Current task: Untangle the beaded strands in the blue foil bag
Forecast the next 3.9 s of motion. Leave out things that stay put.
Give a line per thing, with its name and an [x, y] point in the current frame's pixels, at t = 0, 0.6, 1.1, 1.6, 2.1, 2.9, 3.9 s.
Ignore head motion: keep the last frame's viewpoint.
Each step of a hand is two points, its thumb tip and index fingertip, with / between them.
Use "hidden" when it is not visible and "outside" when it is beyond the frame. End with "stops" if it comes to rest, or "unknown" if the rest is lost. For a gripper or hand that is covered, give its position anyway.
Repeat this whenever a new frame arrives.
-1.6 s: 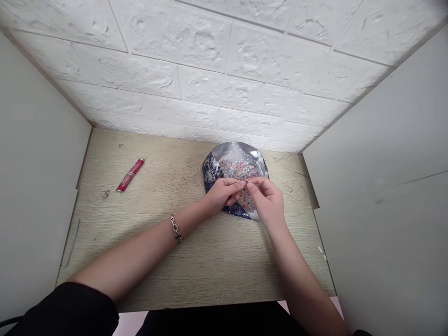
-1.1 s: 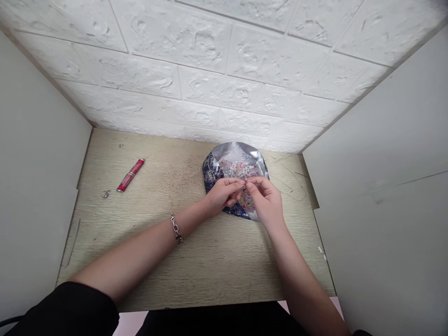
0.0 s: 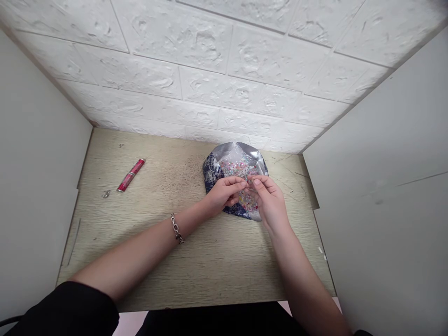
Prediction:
right hand: [254, 179]/[253, 180] [251, 181]/[251, 182] [251, 181]/[251, 182] [248, 183]/[248, 183] [248, 186]/[245, 185] stops

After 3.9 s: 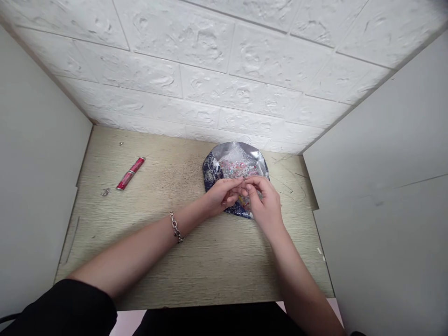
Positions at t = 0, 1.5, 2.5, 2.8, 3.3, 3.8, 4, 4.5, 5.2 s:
left hand: [244, 179]/[247, 188] [246, 183]/[248, 188] [248, 185]/[250, 191] [248, 185]/[249, 190] [248, 185]/[249, 190] [247, 181]/[248, 187] [248, 183]/[249, 190] [253, 188]/[246, 196] [252, 188]/[245, 195]
right hand: [250, 185]/[245, 186] [249, 186]/[244, 186] [261, 166]/[256, 168] [258, 165]/[255, 168] [257, 167]/[255, 168] [252, 175]/[249, 175] [254, 183]/[251, 183] [255, 185]/[253, 184] [254, 187]/[251, 187]

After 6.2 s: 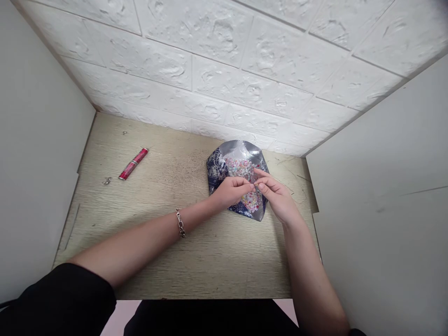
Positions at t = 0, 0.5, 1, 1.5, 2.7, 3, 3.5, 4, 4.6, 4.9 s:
right hand: [257, 184]/[254, 187] [258, 184]/[254, 187] [257, 185]/[253, 187] [257, 186]/[254, 188] [264, 185]/[263, 187] [265, 190]/[259, 194] [256, 193]/[245, 191] [264, 188]/[254, 180] [256, 205]/[250, 204] [257, 202]/[251, 201]

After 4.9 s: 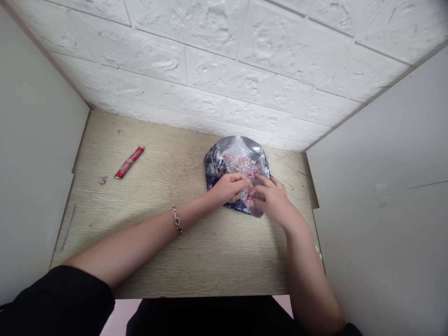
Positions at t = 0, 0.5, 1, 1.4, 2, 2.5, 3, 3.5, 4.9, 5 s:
right hand: [256, 199]/[250, 198] [258, 197]/[251, 198] [253, 199]/[250, 200] [259, 189]/[255, 194] [256, 197]/[253, 200] [254, 197]/[252, 200] [258, 185]/[257, 186] stops

